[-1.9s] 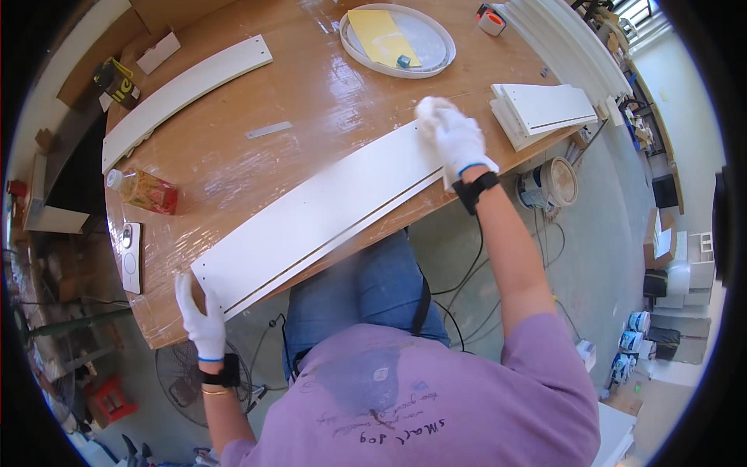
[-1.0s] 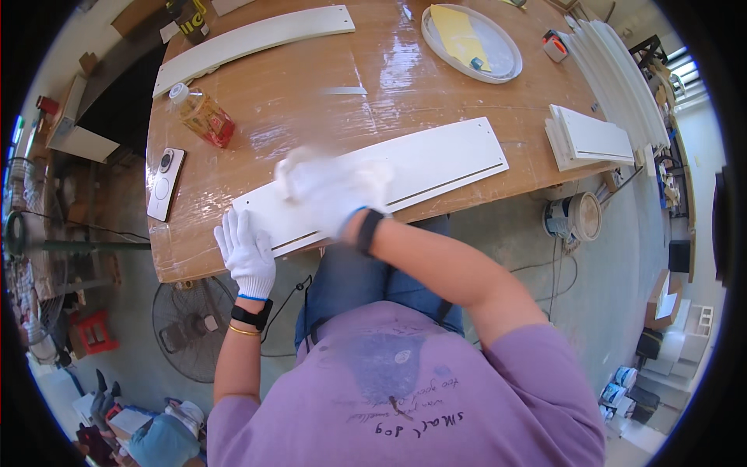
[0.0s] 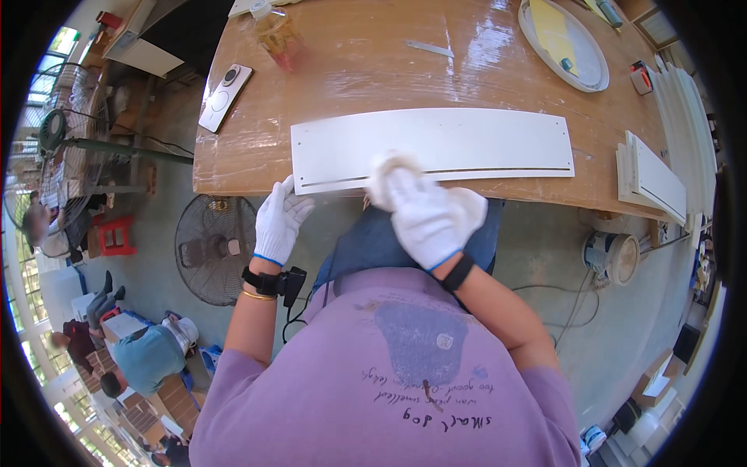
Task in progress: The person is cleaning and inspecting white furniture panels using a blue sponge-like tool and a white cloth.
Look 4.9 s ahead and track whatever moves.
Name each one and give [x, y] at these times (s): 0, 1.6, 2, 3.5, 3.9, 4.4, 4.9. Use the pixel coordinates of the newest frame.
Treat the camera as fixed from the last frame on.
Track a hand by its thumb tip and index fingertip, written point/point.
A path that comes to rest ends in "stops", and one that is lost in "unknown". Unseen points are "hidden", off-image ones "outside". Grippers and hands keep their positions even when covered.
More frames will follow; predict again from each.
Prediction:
long white panel: [438, 144] [420, 138] [426, 134] [453, 132] [437, 133] stops
white cloth: [409, 187] [603, 155] [590, 136] [381, 172] [541, 123] [327, 142] [483, 117]
left hand: [276, 185]/[294, 179] [284, 170]/[287, 152] [308, 169]/[304, 147] [310, 158]/[321, 150] [311, 161]/[320, 154] [329, 178]/[329, 155] [316, 162]/[329, 150]
right hand: [407, 206]/[398, 180] [508, 166]/[487, 164] [589, 142]/[600, 128] [347, 190]/[347, 169] [518, 127]/[523, 98] [310, 161]/[301, 144] [479, 119]/[481, 100]

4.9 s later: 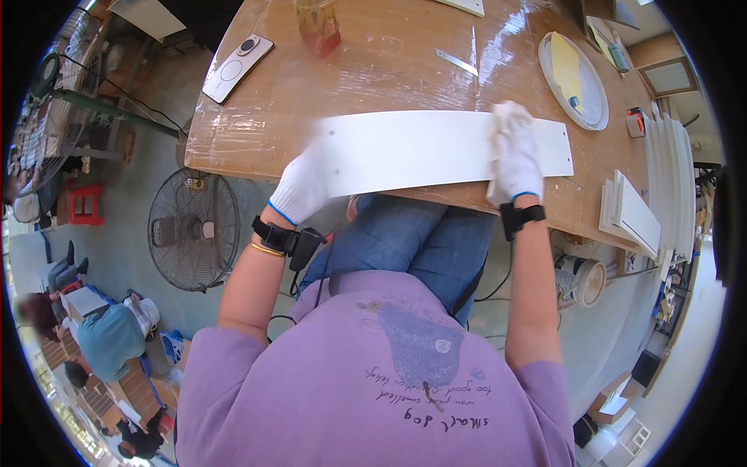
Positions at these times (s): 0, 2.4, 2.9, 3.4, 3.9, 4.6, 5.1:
white cloth: [504, 140] [595, 179] stops
small blue sponge tool: [574, 102] [577, 176] [571, 179] [589, 122] [577, 83] [571, 89] [564, 126]
left hand: [328, 152]/[340, 143] [307, 152]/[314, 148] [306, 149]/[312, 146] [303, 151]/[310, 148] stops
right hand: [491, 140]/[495, 121] [575, 182]/[577, 177] [570, 186]/[572, 179] [589, 126]/[590, 124] [577, 83]/[580, 83] [571, 91]/[573, 89] [564, 129]/[565, 126]

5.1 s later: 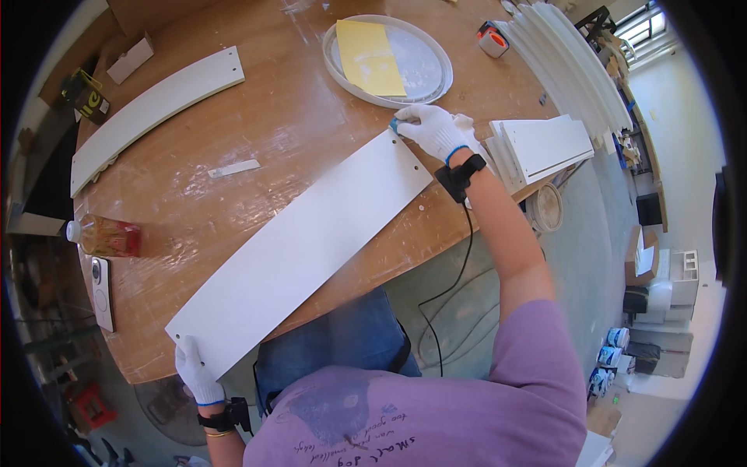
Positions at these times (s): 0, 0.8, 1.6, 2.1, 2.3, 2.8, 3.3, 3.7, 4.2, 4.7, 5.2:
long white panel: [301, 239] [301, 240] [302, 235] [304, 236] [301, 238] [287, 260] [292, 255] [280, 261] [274, 264] [268, 267] [275, 273]
small blue sponge tool: [394, 124] [394, 126] [439, 178] [438, 176] [436, 177] [325, 220] [165, 320] [164, 320] [164, 319] [181, 371] [313, 258]
left hand: [186, 340]/[190, 330] [186, 340]/[190, 331] [181, 337]/[189, 330] [182, 337]/[189, 328] [182, 338]/[189, 329] [197, 334]/[200, 321] [207, 329]/[213, 312] [204, 330]/[212, 314] unknown
right hand: [397, 126]/[399, 118] [400, 126]/[401, 119] [444, 181]/[444, 170] [444, 181]/[444, 170] [443, 181]/[443, 169] [351, 216]/[345, 198] [175, 312]/[169, 306] [175, 310]/[168, 306] [174, 309]/[167, 308] [199, 353]/[189, 346] [343, 246]/[339, 220]

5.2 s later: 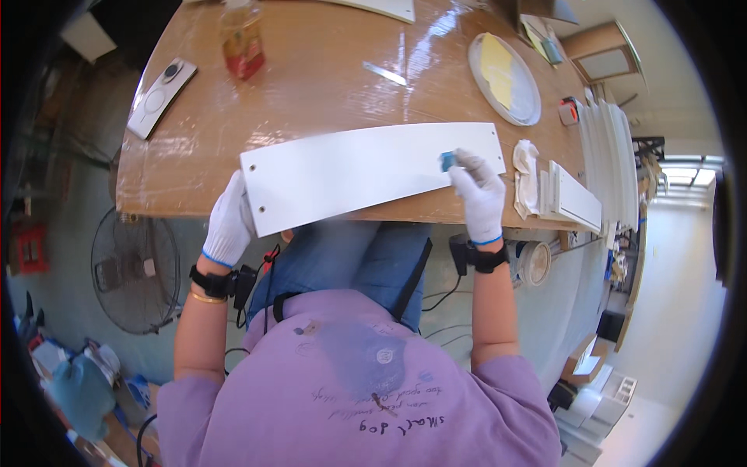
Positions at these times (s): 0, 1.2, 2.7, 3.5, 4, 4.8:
long white panel: [379, 166] [385, 162] [376, 165] [390, 155] [394, 162] [386, 170]
small blue sponge tool: [447, 161] [502, 96] stops
left hand: [239, 177]/[266, 172] [246, 188]/[250, 182] [279, 174]/[275, 172] [273, 172]/[273, 170] [286, 184]/[296, 167] [272, 220]/[269, 184]
right hand: [453, 172]/[455, 155] [500, 96]/[506, 93] [509, 163]/[517, 146] [480, 164]/[477, 173] [406, 201]/[394, 198] [376, 197]/[368, 198]

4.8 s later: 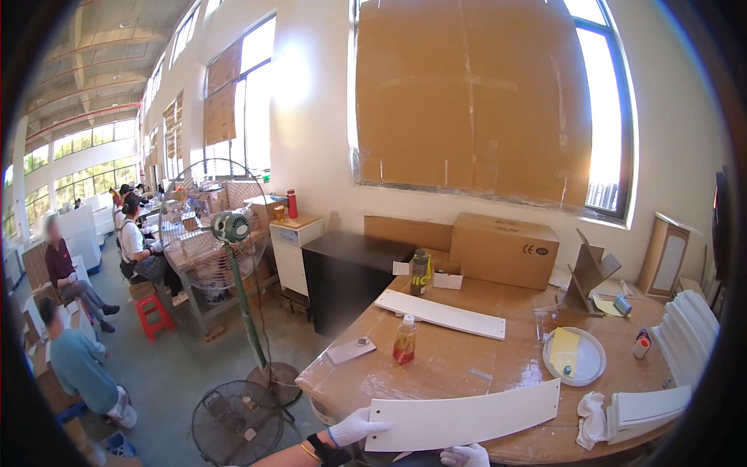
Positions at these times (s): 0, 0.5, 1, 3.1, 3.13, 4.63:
long white panel: [467, 421] [483, 435] [467, 438] [458, 424] [459, 423] [642, 397]
left hand: [391, 426]/[396, 413] [385, 439]/[397, 433] [378, 422]/[385, 411] [372, 414]/[385, 418] [373, 413]/[386, 416] [457, 407]/[470, 401]
right hand: [459, 443]/[454, 444] [514, 442]/[499, 439] [502, 446]/[493, 441] [434, 458]/[428, 459] [438, 453]/[434, 452] [629, 424]/[631, 417]

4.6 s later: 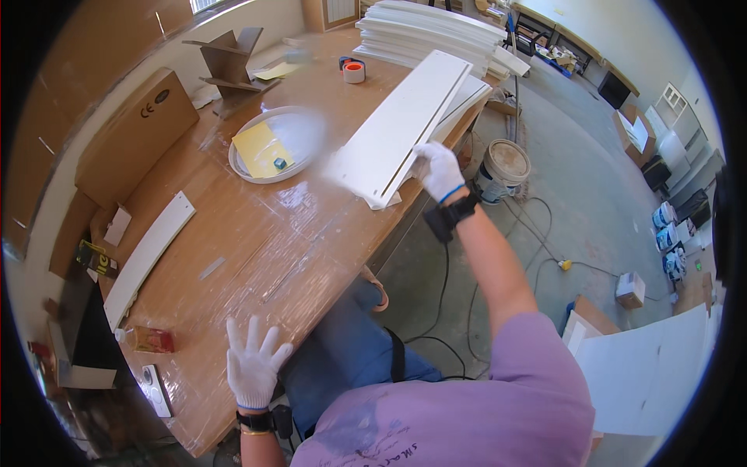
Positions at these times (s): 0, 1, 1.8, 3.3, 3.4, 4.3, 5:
long white panel: [405, 120] [420, 107] [410, 107] stops
white cloth: [385, 201] [385, 201] [385, 201] [385, 201] [385, 201] [321, 184] [225, 371]
long white panel: [146, 257] [146, 257] [134, 270] [160, 337] [170, 339] [255, 312] [240, 334]
left hand: [227, 351]/[231, 318] [237, 352]/[246, 337] [116, 336]/[116, 341] [183, 433]/[172, 420] [186, 436]/[178, 425] [225, 401]/[222, 390] [231, 394]/[225, 382]
right hand: [418, 150]/[412, 141] [358, 127]/[357, 128] [202, 214]/[205, 212] [248, 263]/[240, 256] [250, 270]/[242, 265] [319, 193]/[316, 174] [233, 395]/[212, 392]

